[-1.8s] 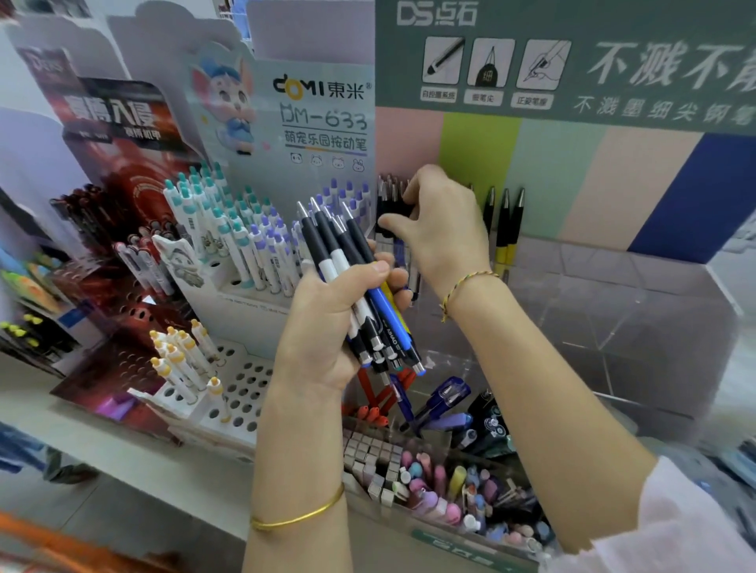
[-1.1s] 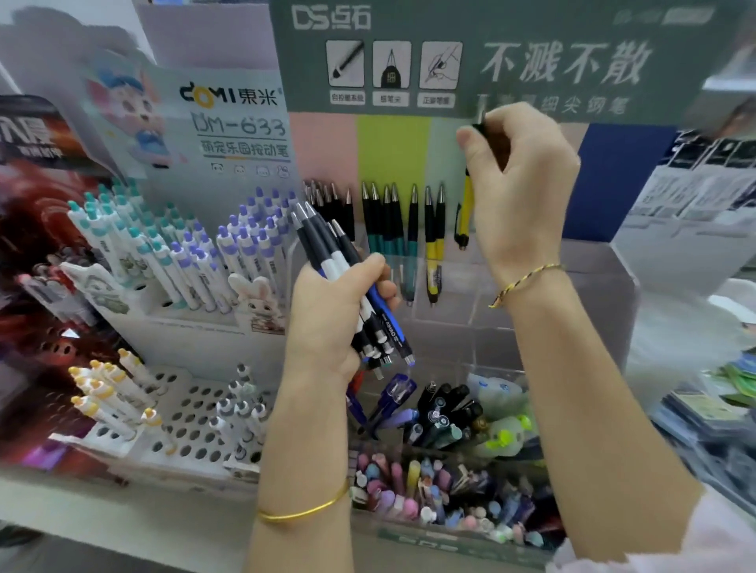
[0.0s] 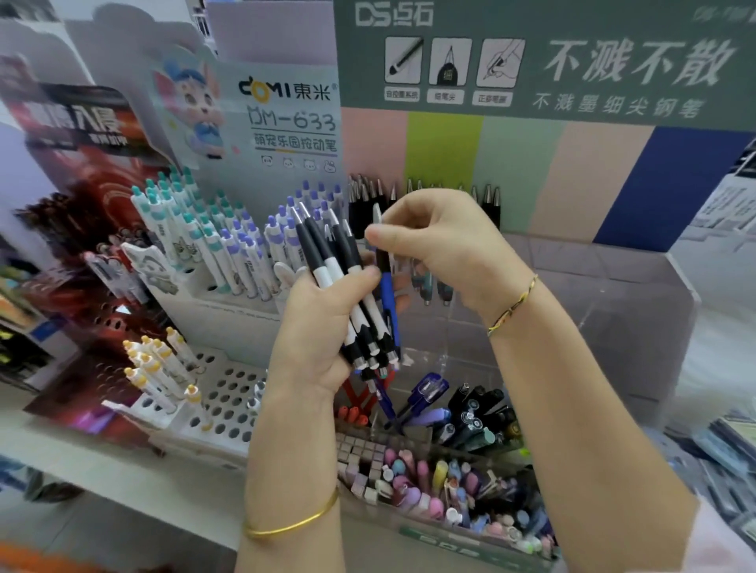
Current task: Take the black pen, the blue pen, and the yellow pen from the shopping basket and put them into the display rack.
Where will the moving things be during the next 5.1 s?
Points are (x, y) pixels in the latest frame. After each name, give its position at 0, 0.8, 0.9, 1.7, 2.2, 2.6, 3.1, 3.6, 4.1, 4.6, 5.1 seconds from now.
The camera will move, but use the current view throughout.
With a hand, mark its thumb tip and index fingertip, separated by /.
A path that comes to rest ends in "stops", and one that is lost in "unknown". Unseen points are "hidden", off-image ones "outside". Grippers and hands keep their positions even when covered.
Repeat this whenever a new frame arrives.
bunch of mostly black-and-white pens: (348, 293) (336, 294) (335, 294) (306, 271) (291, 274) (335, 286) (334, 286) (352, 291) (331, 285) (335, 297) (357, 293)
blue pen with black grip: (387, 284) (387, 243) (386, 247) (383, 250) (381, 253) (381, 253) hidden hidden hidden hidden hidden
white pen with black grip: hidden hidden hidden (326, 268) (378, 226) (387, 171) (371, 235) hidden hidden hidden hidden
white pen with black grip: hidden hidden hidden hidden hidden hidden hidden (364, 275) (391, 212) (384, 241) hidden
left hand: (379, 267)/(382, 255) (363, 270)/(372, 256) (364, 273)/(368, 254) (317, 231)/(334, 253) (302, 238)/(304, 252) (336, 225)/(347, 252) (346, 240)/(357, 243) (382, 250)/(377, 244) (345, 249)/(352, 252) (344, 254)/(354, 256) (377, 245)/(379, 258)
right hand: (364, 230)/(378, 239) (372, 206)/(397, 211) (373, 193)/(393, 198) (355, 281)/(337, 275) (416, 233)/(391, 236) (383, 202)/(381, 193) (357, 184)/(373, 205) (348, 233)/(366, 239) (397, 162)/(390, 157) (375, 202)/(393, 208) (330, 202)/(336, 213)

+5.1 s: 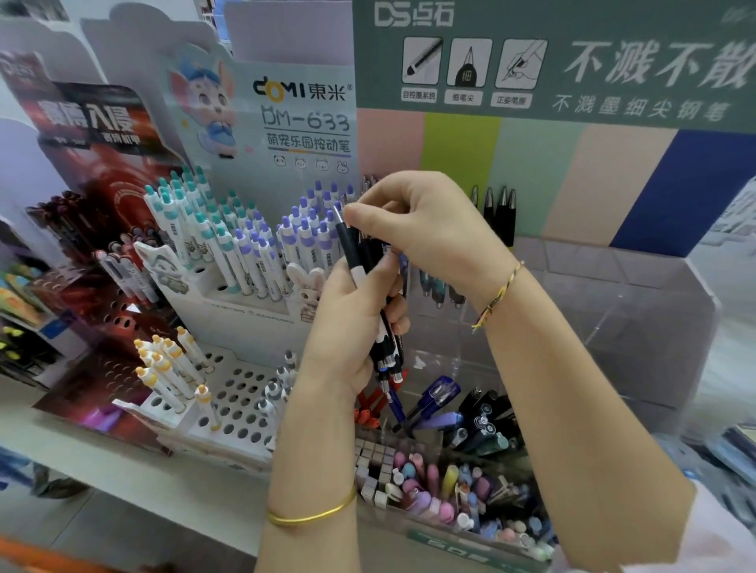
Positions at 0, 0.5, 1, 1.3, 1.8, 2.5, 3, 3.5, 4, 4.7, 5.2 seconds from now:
bunch of mostly black-and-white pens: (372, 295) (363, 295) (352, 305) (356, 299) (376, 290) (354, 288) (355, 292) (359, 286) (378, 292) (354, 291) (372, 278)
white pen with black grip: hidden (384, 283) (425, 176) (401, 241) hidden hidden hidden hidden hidden hidden hidden
white pen with black grip: hidden hidden hidden hidden (371, 257) (423, 157) (407, 205) (398, 253) hidden hidden hidden
white pen with black grip: hidden hidden hidden hidden hidden (342, 282) (342, 288) (347, 282) (393, 215) (395, 238) hidden
teal pen with black grip: (366, 306) (367, 306) (367, 305) (367, 292) (398, 300) (367, 295) (369, 297) (373, 288) (368, 288) (360, 287) (381, 278)
blue pen with black grip: hidden hidden hidden hidden hidden hidden (362, 303) hidden hidden (350, 299) (367, 284)
left hand: (393, 247)/(395, 260) (381, 239)/(409, 245) (360, 260)/(375, 263) (370, 265)/(386, 252) (400, 254)/(412, 253) (374, 261)/(388, 251) (374, 265)/(388, 253) (379, 249)/(403, 245) (404, 240)/(400, 263) (349, 262)/(383, 245) (377, 256)/(402, 236)
right hand: (347, 203)/(353, 215) (366, 214)/(371, 212) (437, 102)/(441, 97) (389, 181)/(400, 170) (353, 203)/(369, 212) (466, 83)/(474, 96) (399, 135)/(411, 134) (381, 169)/(392, 180) (393, 174)/(406, 192) (389, 199)/(401, 202) (379, 182)/(388, 209)

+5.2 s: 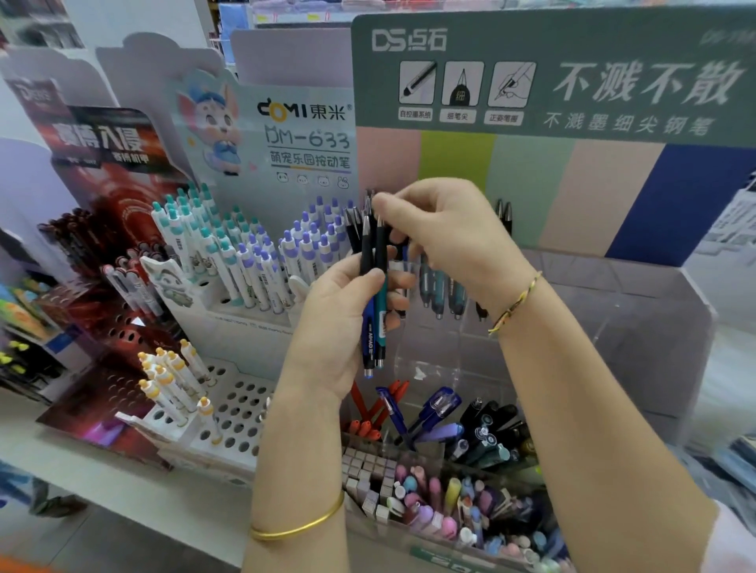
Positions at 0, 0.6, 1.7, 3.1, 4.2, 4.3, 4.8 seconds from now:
teal pen with black grip: (380, 289) (456, 246) (460, 206) (458, 194) hidden hidden hidden
blue pen with black grip: (367, 295) (373, 200) (383, 223) (390, 250) (390, 265) (390, 265) hidden
left hand: (377, 268)/(401, 249) (378, 176)/(376, 153) (383, 205)/(363, 203) (388, 182)/(371, 192) (332, 294)/(326, 269) (278, 373)/(272, 352) outside
right hand: (378, 197)/(387, 222) (453, 183)/(458, 206) (466, 151)/(474, 152) (481, 125)/(477, 134) (383, 292)/(387, 280) (310, 371)/(311, 358) outside

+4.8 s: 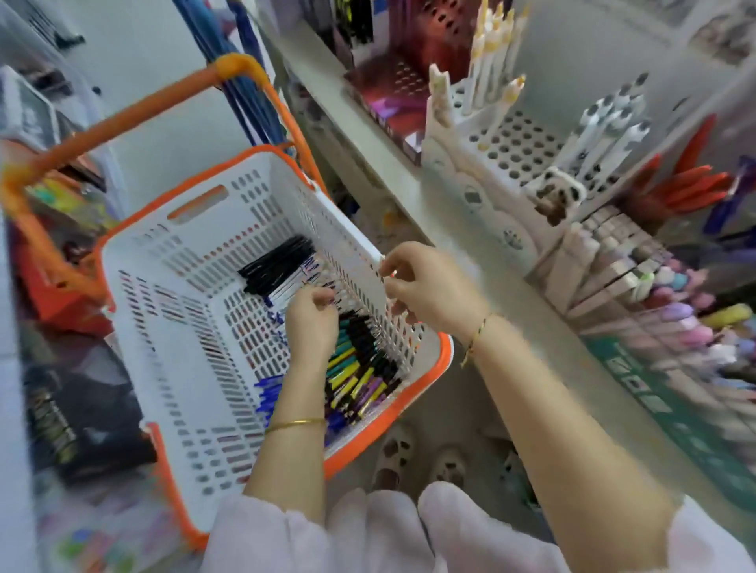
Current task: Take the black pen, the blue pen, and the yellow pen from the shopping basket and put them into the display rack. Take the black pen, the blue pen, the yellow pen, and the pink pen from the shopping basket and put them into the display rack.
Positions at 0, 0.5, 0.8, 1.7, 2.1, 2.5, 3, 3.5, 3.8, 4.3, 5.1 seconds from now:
bunch of mixed-color pens: (348, 348) (348, 348) (348, 348) (353, 354) (354, 353) (355, 355) (358, 356) (339, 349) (305, 316) (556, 202) outside
pink pen with black grip: hidden hidden hidden hidden hidden hidden hidden hidden hidden (589, 211) outside
blue pen with black grip: hidden hidden hidden hidden hidden hidden hidden hidden (319, 312) (582, 191) outside
yellow pen with black grip: hidden hidden hidden hidden hidden hidden hidden hidden (306, 328) (556, 223) outside
left hand: (330, 298)/(333, 289) (357, 346)/(332, 316) (358, 347)/(330, 316) (376, 370)/(348, 335) (376, 367)/(346, 335) (370, 373)/(349, 336) (360, 372)/(349, 344) (344, 357)/(338, 345) (328, 309)/(331, 302) (622, 185)/(622, 183) outside
right hand: (391, 273)/(385, 272) (377, 292)/(367, 286) (375, 290)/(366, 282) (373, 292)/(367, 284) (372, 288)/(365, 280) (371, 289)/(367, 282) (374, 287)/(367, 279) (378, 285)/(373, 277) (375, 262)/(369, 256) (687, 161)/(671, 145) outside

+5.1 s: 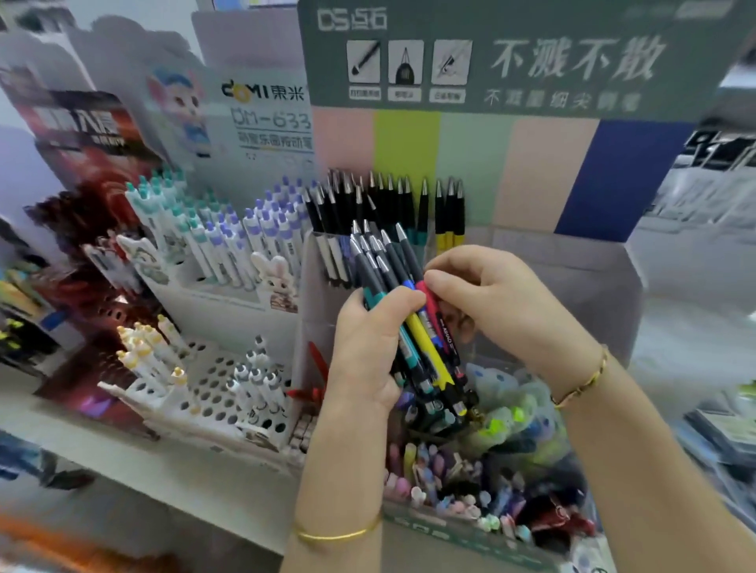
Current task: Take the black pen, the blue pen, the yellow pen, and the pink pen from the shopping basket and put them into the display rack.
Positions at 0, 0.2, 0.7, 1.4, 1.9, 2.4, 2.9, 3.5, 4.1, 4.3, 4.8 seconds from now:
bunch of mixed-color pens: (408, 325) (405, 311) (416, 269) (418, 298) (336, 300) (310, 306) (318, 308) (312, 302) (326, 293) (338, 286) (355, 279)
pink pen with black grip: (431, 310) (428, 298) (536, 160) (476, 229) stops
blue pen with black grip: (416, 301) (414, 288) (429, 250) (432, 280) (380, 238) (372, 172) (349, 199) (342, 204) (415, 154) (426, 165) (441, 166)
yellow pen with black grip: (419, 334) (417, 320) (435, 287) (432, 309) (354, 312) (330, 317) (338, 318) (332, 309) (345, 305) (359, 301) (381, 297)
blue pen with black grip: hidden hidden hidden hidden hidden hidden (336, 289) (331, 280) (341, 265) (357, 265) (373, 260)
left hand: (429, 292)/(417, 281) (419, 284)/(411, 272) (441, 251)/(432, 240) (449, 267)/(438, 248) (362, 272)/(353, 260) (330, 271)/(320, 257) (336, 275)/(333, 261) (334, 268)/(326, 256) (345, 262)/(340, 248) (361, 258)/(354, 244) (377, 250)/(372, 240)
right hand: (427, 269)/(417, 278) (417, 263)/(411, 268) (537, 153)/(538, 156) (510, 198)/(517, 202) (378, 196)/(380, 213) (381, 134)/(383, 138) (341, 159)/(361, 164) (336, 170)/(361, 170) (422, 115)/(429, 124) (430, 128)/(438, 134) (446, 123)/(449, 127)

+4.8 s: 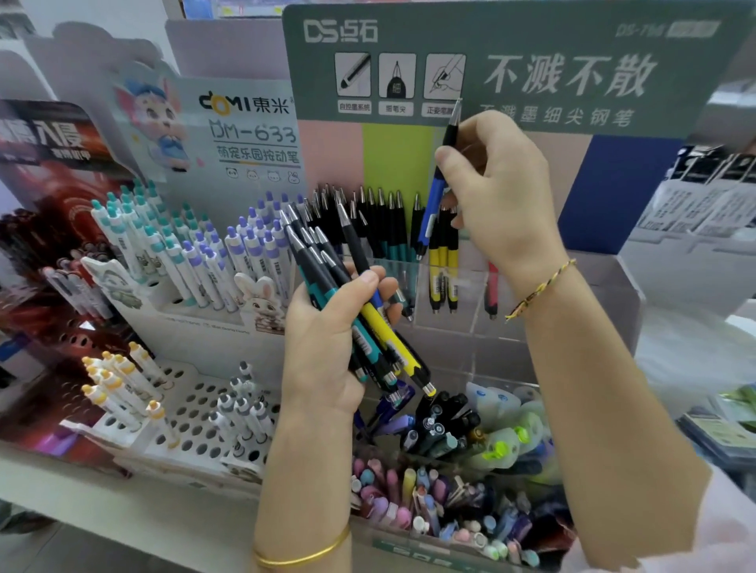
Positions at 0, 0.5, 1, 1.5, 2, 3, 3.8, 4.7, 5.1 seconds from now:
bunch of mixed-color pens: (351, 301) (361, 292) (346, 290) (331, 295) (328, 288) (396, 302) (374, 307) (386, 298) (400, 301)
blue pen with black grip: (438, 183) (451, 190) (428, 191) (376, 265) hidden hidden hidden hidden hidden
yellow pen with black grip: (380, 321) (395, 313) (381, 308) (366, 311) (380, 298) (441, 251) stops
blue pen with black grip: (369, 281) (379, 275) (357, 263) (345, 271) (336, 252) (424, 286) (470, 194) (490, 206) (458, 259)
left hand: (374, 271)/(366, 260) (385, 253)/(368, 252) (368, 252)/(352, 251) (347, 257)/(342, 257) (352, 243)/(336, 254) (425, 284)/(420, 260) (398, 279)/(389, 263) (412, 279)/(413, 268) (424, 274)/(425, 265)
right hand: (443, 140)/(446, 144) (457, 148)/(456, 150) (435, 151)/(435, 152) (367, 223)/(381, 229) (372, 299)/(370, 304) (421, 195)/(429, 234) (472, 141)/(475, 164) (504, 129)/(502, 177) (440, 215)/(471, 213)

